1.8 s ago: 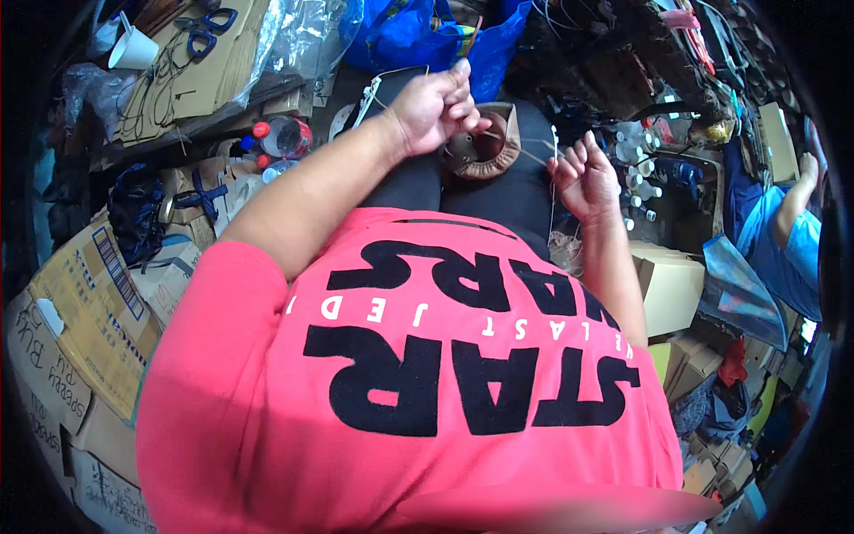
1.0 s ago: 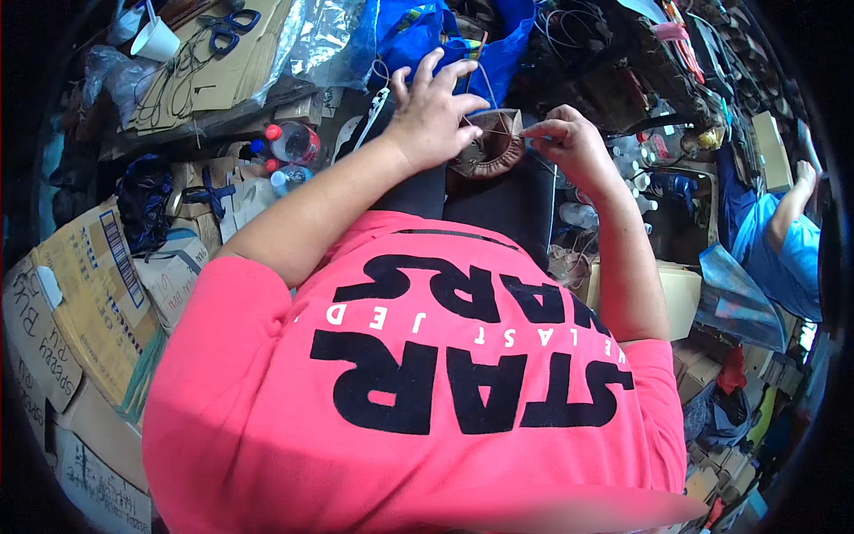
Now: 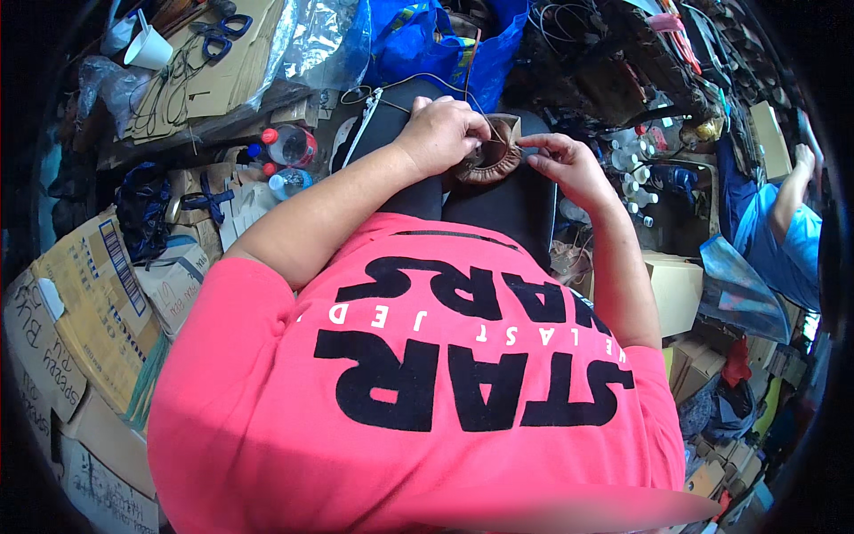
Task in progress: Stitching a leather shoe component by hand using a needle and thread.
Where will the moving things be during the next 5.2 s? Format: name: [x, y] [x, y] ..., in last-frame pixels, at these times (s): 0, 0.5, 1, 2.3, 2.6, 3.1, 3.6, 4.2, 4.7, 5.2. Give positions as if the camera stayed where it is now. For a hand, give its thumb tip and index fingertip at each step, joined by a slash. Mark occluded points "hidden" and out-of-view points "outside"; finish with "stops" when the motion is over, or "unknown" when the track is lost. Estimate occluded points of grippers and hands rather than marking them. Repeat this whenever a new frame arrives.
tan thread with needles: [504, 139] [514, 140] [520, 143] [529, 150] [515, 146] [539, 158] [503, 131] [515, 138] [510, 131] [522, 137]
left hand: [475, 141]/[481, 134] [499, 147]/[503, 136] [509, 150]/[512, 138] [511, 145]/[509, 141] [449, 142]/[451, 139] [517, 121]/[513, 146] [156, 94]/[149, 95] [480, 141]/[474, 135] [471, 108]/[473, 81] [514, 134]/[513, 131]
right hand: [531, 161]/[522, 146] [527, 155]/[523, 143] [529, 147]/[529, 141] [548, 154]/[546, 152] [569, 158]/[560, 153] [573, 77]/[551, 84] [696, 244]/[700, 241] [545, 144]/[551, 162] [571, 140]/[563, 128] [544, 136]/[538, 129]

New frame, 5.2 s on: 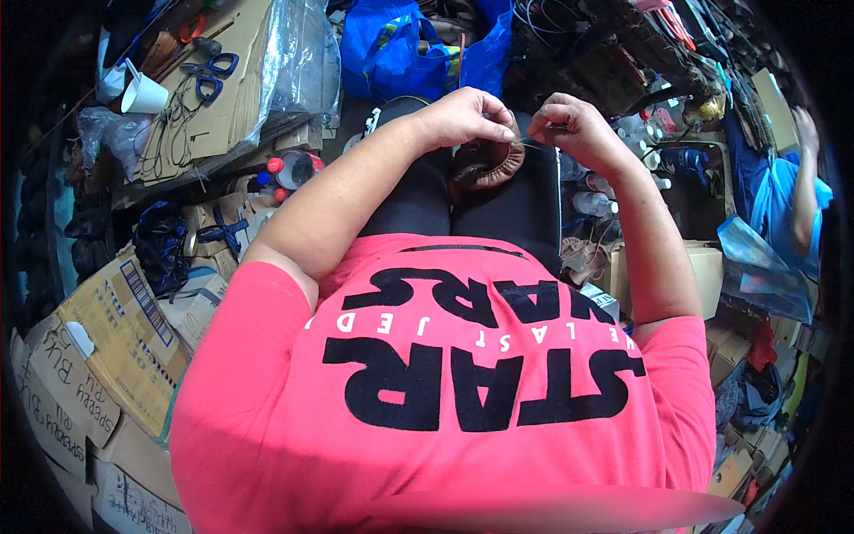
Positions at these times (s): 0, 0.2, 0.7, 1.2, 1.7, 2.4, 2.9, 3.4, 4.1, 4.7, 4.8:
tan thread with needles: [522, 142] [523, 142] [522, 148] [524, 154] [528, 162] [527, 167] [534, 144] [466, 110] [500, 142] [424, 108] [424, 126]
left hand: [513, 140]/[512, 136] [514, 139]/[517, 139] [514, 149]/[526, 148] [518, 156]/[533, 147] [514, 156]/[521, 150] [491, 155]/[489, 142] [469, 66]/[474, 95] [369, 96]/[370, 65] [488, 190]/[493, 176] [150, 60]/[150, 57] [209, 45]/[205, 35]
right hand: [544, 138]/[537, 132] [540, 146]/[535, 140] [549, 159]/[538, 152] [543, 163]/[531, 160] [546, 157]/[543, 152] [549, 185]/[547, 198] [591, 118]/[588, 144] [608, 167]/[613, 152] [519, 150]/[520, 161] [524, 160]/[530, 167] [517, 157]/[523, 161]

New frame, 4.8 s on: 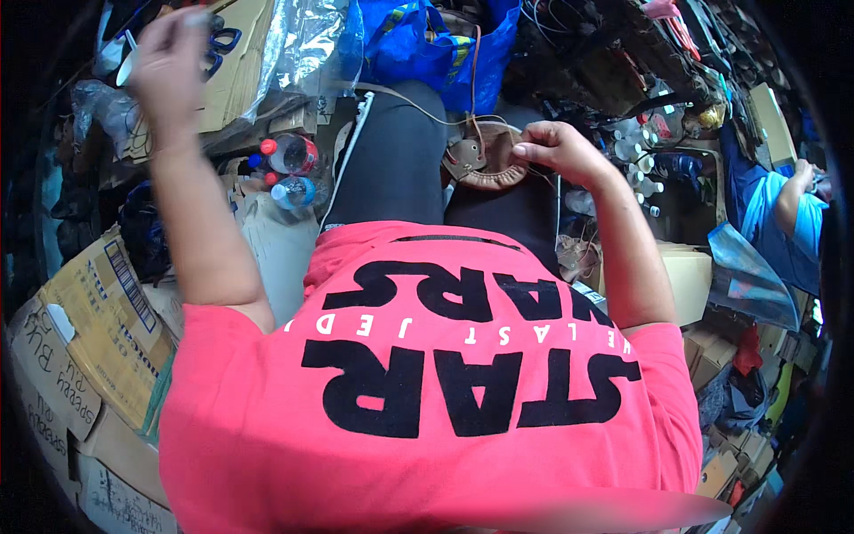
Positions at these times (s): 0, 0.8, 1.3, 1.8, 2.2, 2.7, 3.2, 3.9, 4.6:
tan thread with needles: [427, 112] [544, 170] [538, 155] [531, 160] [531, 163] [533, 164] [530, 161] [530, 162] [519, 152]
left hand: [215, 14]/[212, 5] [527, 158]/[520, 151] [521, 137]/[516, 135] [507, 144]/[524, 143] [505, 143]/[524, 144] [505, 145]/[525, 143] [510, 147]/[528, 149] [517, 153]/[527, 152] [500, 138]/[497, 129]
right hand: [516, 150]/[521, 154] [535, 186]/[556, 204] [592, 180]/[584, 181] [554, 177]/[542, 161] [551, 172]/[539, 161] [554, 171]/[543, 160] [547, 182]/[537, 164] [550, 172]/[535, 160] [536, 168]/[528, 156]

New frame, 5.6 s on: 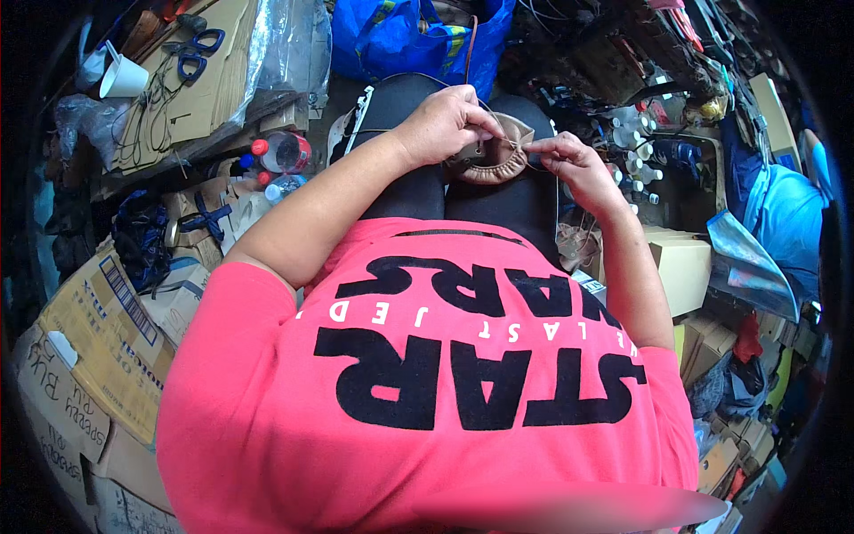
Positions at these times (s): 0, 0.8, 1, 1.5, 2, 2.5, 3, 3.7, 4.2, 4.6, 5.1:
brown leather shoe upper: [492, 152] [494, 157] [494, 159] [493, 158] [493, 161] [496, 157] [495, 156] [499, 160] [497, 164] [500, 159] [494, 171]
tan thread with needles: [516, 147] [519, 153] [520, 156] [519, 156] [517, 158] [512, 154] [511, 154] [517, 157] [516, 160] [532, 162] [539, 158]
left hand: [485, 135]/[499, 131] [491, 142]/[506, 141] [497, 147]/[511, 147] [489, 144]/[508, 146] [497, 151]/[509, 148] [481, 153]/[488, 146] [475, 144]/[487, 141] [501, 156]/[504, 149] [501, 155]/[503, 147] [503, 148]/[504, 143] [528, 157]/[508, 145]
right hand: [543, 162]/[528, 147] [543, 167]/[528, 151] [543, 169]/[527, 155] [543, 170]/[527, 154] [536, 173]/[523, 159] [528, 177]/[523, 159] [531, 177]/[524, 159] [527, 173]/[521, 157] [525, 168]/[532, 167] [544, 181]/[549, 177] [566, 150]/[568, 144]

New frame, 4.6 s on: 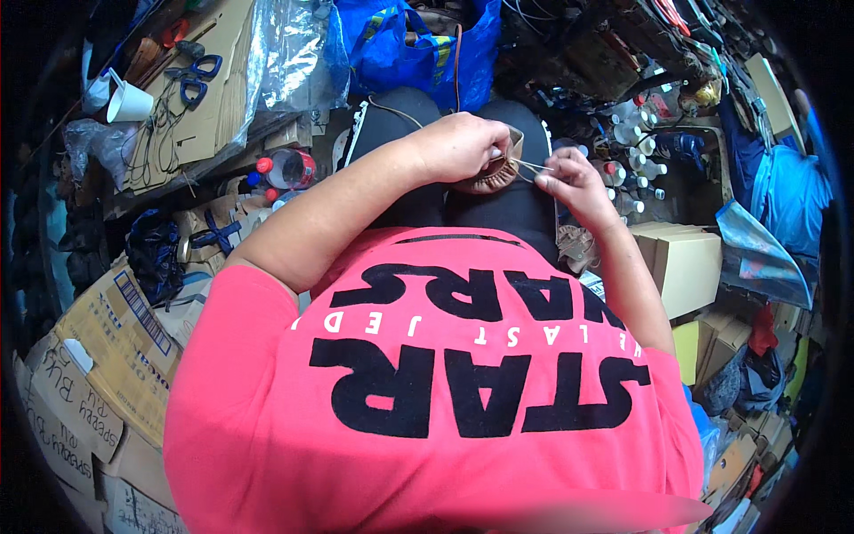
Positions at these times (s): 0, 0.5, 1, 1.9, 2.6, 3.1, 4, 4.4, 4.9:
brown leather shoe upper: [494, 164] [488, 177] [480, 163] [482, 162] [479, 147] [481, 145] [486, 153] stops
tan thread with needles: [526, 166] [533, 160] [510, 159] [492, 142] [508, 144] [517, 137] [500, 147] [526, 134] [522, 144]
left hand: [495, 153]/[497, 148] [521, 160]/[501, 150] [458, 148]/[463, 149] [471, 151]/[470, 148] [462, 166]/[449, 173] [347, 143]/[344, 125] [285, 134]/[288, 139] [492, 131]/[495, 115] [512, 140]/[513, 137]
right hand: [540, 183]/[545, 179] [558, 150]/[561, 144] [547, 168]/[540, 163] [495, 143]/[508, 144] [563, 158]/[544, 151] [686, 207]/[688, 194] [585, 172]/[589, 178] [554, 143]/[547, 133] [544, 144]/[536, 136]

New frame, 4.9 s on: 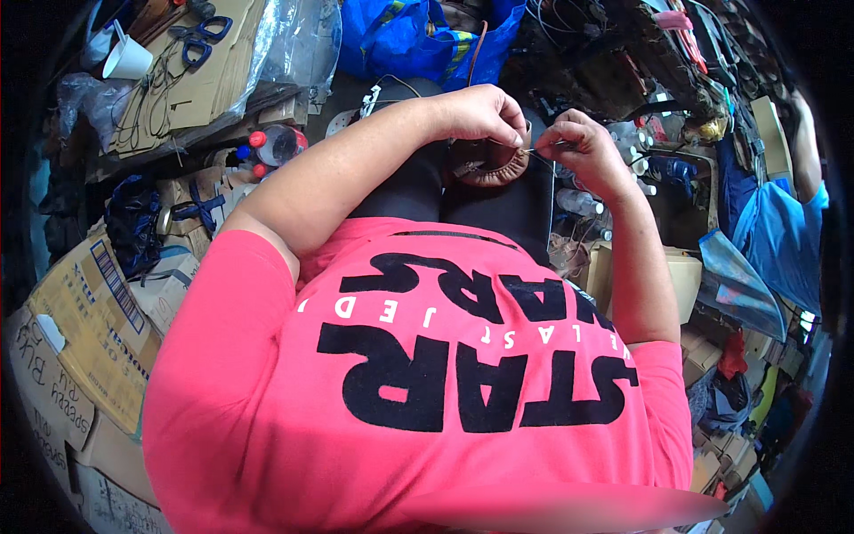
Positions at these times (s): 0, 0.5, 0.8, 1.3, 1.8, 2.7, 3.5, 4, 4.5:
brown leather shoe upper: [491, 158] [497, 159] [497, 163] [494, 172] [492, 172] [490, 155] [463, 134] [484, 136] [501, 169]
tan thread with needles: [528, 151] [524, 154] [524, 156] [521, 155] [522, 168] [518, 153] [486, 126] [448, 107] [473, 117]
left hand: [520, 146]/[520, 143] [511, 151]/[530, 152] [509, 154]/[532, 158] [510, 167]/[525, 168] [506, 166]/[509, 160] [459, 104]/[458, 101] [383, 63]/[401, 62] [393, 123]/[396, 83] [482, 176]/[486, 161]
right hand: [550, 154]/[544, 146] [541, 171]/[536, 159] [544, 172]/[534, 163] [546, 162]/[531, 161] [538, 170]/[532, 164] [598, 132]/[575, 131] [607, 215]/[604, 213] [540, 88]/[542, 59] [518, 158]/[524, 166]

